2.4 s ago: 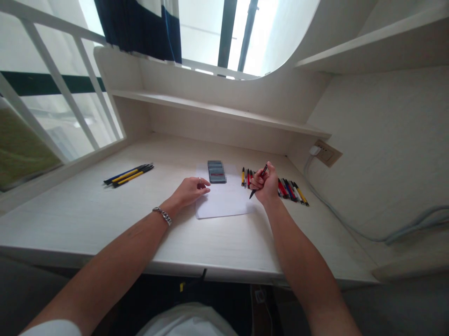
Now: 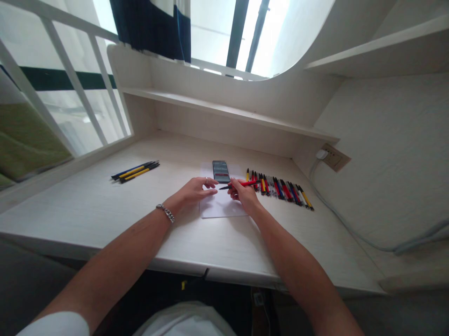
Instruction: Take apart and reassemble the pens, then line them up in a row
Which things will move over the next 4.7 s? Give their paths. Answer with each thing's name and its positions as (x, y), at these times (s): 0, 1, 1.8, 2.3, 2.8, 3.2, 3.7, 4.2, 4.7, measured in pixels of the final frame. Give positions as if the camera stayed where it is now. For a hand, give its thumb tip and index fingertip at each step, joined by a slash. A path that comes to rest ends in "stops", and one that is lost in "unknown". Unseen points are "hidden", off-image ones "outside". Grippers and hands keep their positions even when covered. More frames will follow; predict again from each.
red pen: (243, 185) (223, 188) (311, 190) (310, 200) stops
yellow pen (barrel): (138, 174) (138, 174) (138, 174) (138, 174) (138, 174) (139, 172) (140, 170) (159, 173) (222, 189)
left hand: (217, 192)/(219, 185) (213, 187)/(214, 183) (211, 190)/(212, 188) (212, 189)/(212, 188) (202, 181)/(203, 180) (149, 171)/(149, 171) (141, 172)/(139, 173) (157, 176)/(155, 179) (219, 189)/(218, 191)
right hand: (231, 177)/(229, 186) (230, 191)/(229, 195) (311, 193)/(311, 193) (311, 201)/(310, 201) unknown

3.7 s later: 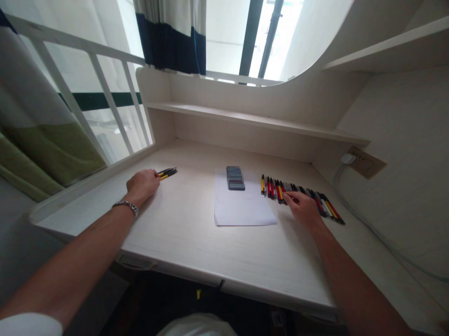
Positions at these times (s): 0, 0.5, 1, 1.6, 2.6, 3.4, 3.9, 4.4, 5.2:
yellow pen (barrel): (160, 177) (176, 180) (237, 197) (233, 198) (239, 199) (238, 199) (238, 198) (238, 198) (228, 192)
left hand: (160, 179)/(159, 179) (175, 182)/(173, 185) (234, 196)/(232, 197) (220, 187)/(220, 189) (237, 200)/(238, 201) (237, 199)/(238, 202) (236, 200)/(241, 200) unknown
right hand: (285, 195)/(283, 195) (282, 196)/(279, 196) (267, 181)/(264, 184) (250, 197)/(247, 193) (246, 197)/(246, 203) (246, 195)/(244, 198) (245, 197)/(245, 200) (245, 201)/(243, 198) (249, 195)/(246, 193)

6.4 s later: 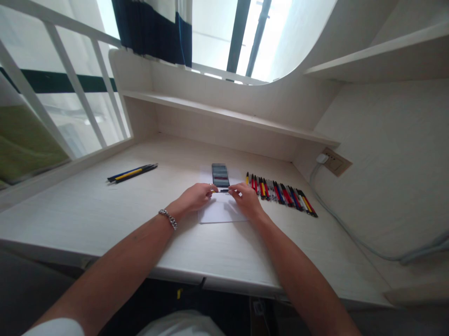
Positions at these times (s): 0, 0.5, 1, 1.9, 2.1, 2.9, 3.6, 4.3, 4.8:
yellow pen (barrel): (213, 192) (209, 189) (217, 189) (220, 197) (219, 193) (223, 191) (224, 203) (224, 197) (220, 189)
left hand: (210, 195)/(218, 193) (211, 189)/(214, 188) (218, 191)/(221, 190) (219, 196)/(225, 196) (217, 193)/(221, 192) (221, 196)/(222, 192) (214, 194)/(215, 195) (223, 196)/(223, 198) (220, 192)/(219, 194)
right hand: (230, 192)/(227, 191) (238, 193)/(234, 195) (230, 189)/(225, 192) (221, 199)/(219, 200) (225, 200)/(221, 197) (232, 193)/(228, 192) (238, 199)/(236, 199) (232, 195)/(230, 193) (229, 198)/(227, 198)

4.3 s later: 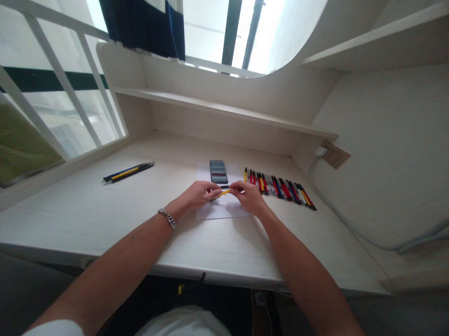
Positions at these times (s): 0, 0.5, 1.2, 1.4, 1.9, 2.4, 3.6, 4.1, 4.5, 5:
yellow pen (barrel): (222, 193) (218, 185) (221, 187) (220, 188) (216, 182) (213, 180) (219, 190) (214, 185) stops
thin ink refill: (224, 192) (224, 192) (224, 192) (224, 192) (227, 191) (233, 178) hidden (232, 179) stops
left hand: (221, 192)/(221, 194) (218, 188)/(218, 190) (216, 192)/(221, 189) (217, 193)/(222, 190) (217, 187)/(217, 187) (212, 184)/(214, 184) (214, 192)/(219, 191) (213, 188)/(216, 188) stops
right hand: (230, 191)/(228, 189) (228, 194)/(225, 194) (230, 186)/(227, 186) (228, 188)/(225, 187) (234, 191)/(232, 190) (241, 183)/(237, 183) (232, 188)/(227, 188) (232, 185)/(231, 185) (229, 190)/(228, 189) (240, 181)/(237, 181)

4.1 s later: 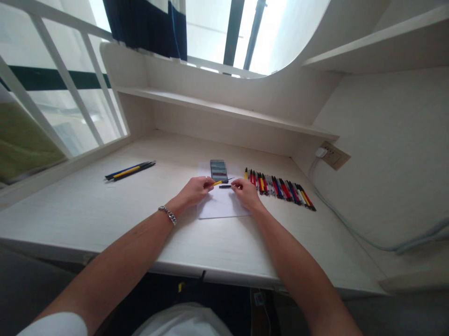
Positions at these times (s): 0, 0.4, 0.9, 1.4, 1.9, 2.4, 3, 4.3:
black pen grip tip: (225, 187) (225, 187) (225, 187) (225, 187) (225, 187) (223, 183) (225, 186) (240, 183)
right hand: (233, 184)/(231, 185) (229, 190)/(228, 189) (240, 181)/(237, 181) (239, 183)/(235, 183) (231, 187)/(227, 182) (226, 184)/(224, 182) (230, 187)/(227, 187) (244, 185)/(240, 183)

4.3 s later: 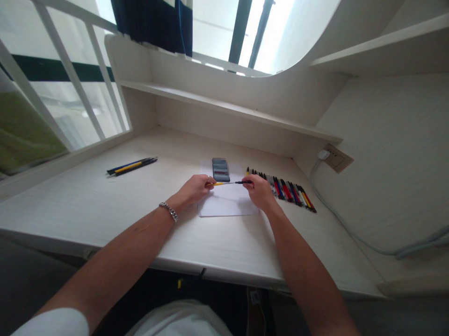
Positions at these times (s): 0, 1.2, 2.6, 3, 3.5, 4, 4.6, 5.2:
yellow pen (barrel): (216, 184) (220, 188) (220, 188) (220, 188) (222, 194) (255, 180) (262, 179) (236, 186)
black pen grip tip: (243, 182) (234, 188) hidden hidden hidden hidden hidden hidden
left hand: (212, 187)/(217, 186) (216, 190)/(219, 190) (217, 191)/(219, 189) (217, 190)/(219, 189) (223, 198)/(224, 185) (215, 180)/(212, 172) (205, 187)/(211, 182) (204, 198)/(213, 187)
right hand: (245, 184)/(241, 183) (234, 188)/(230, 188) (231, 187)/(228, 191) (228, 189)/(228, 190) (225, 197)/(221, 187) (256, 166)/(253, 181) (273, 161)/(257, 178) (221, 185)/(223, 187)

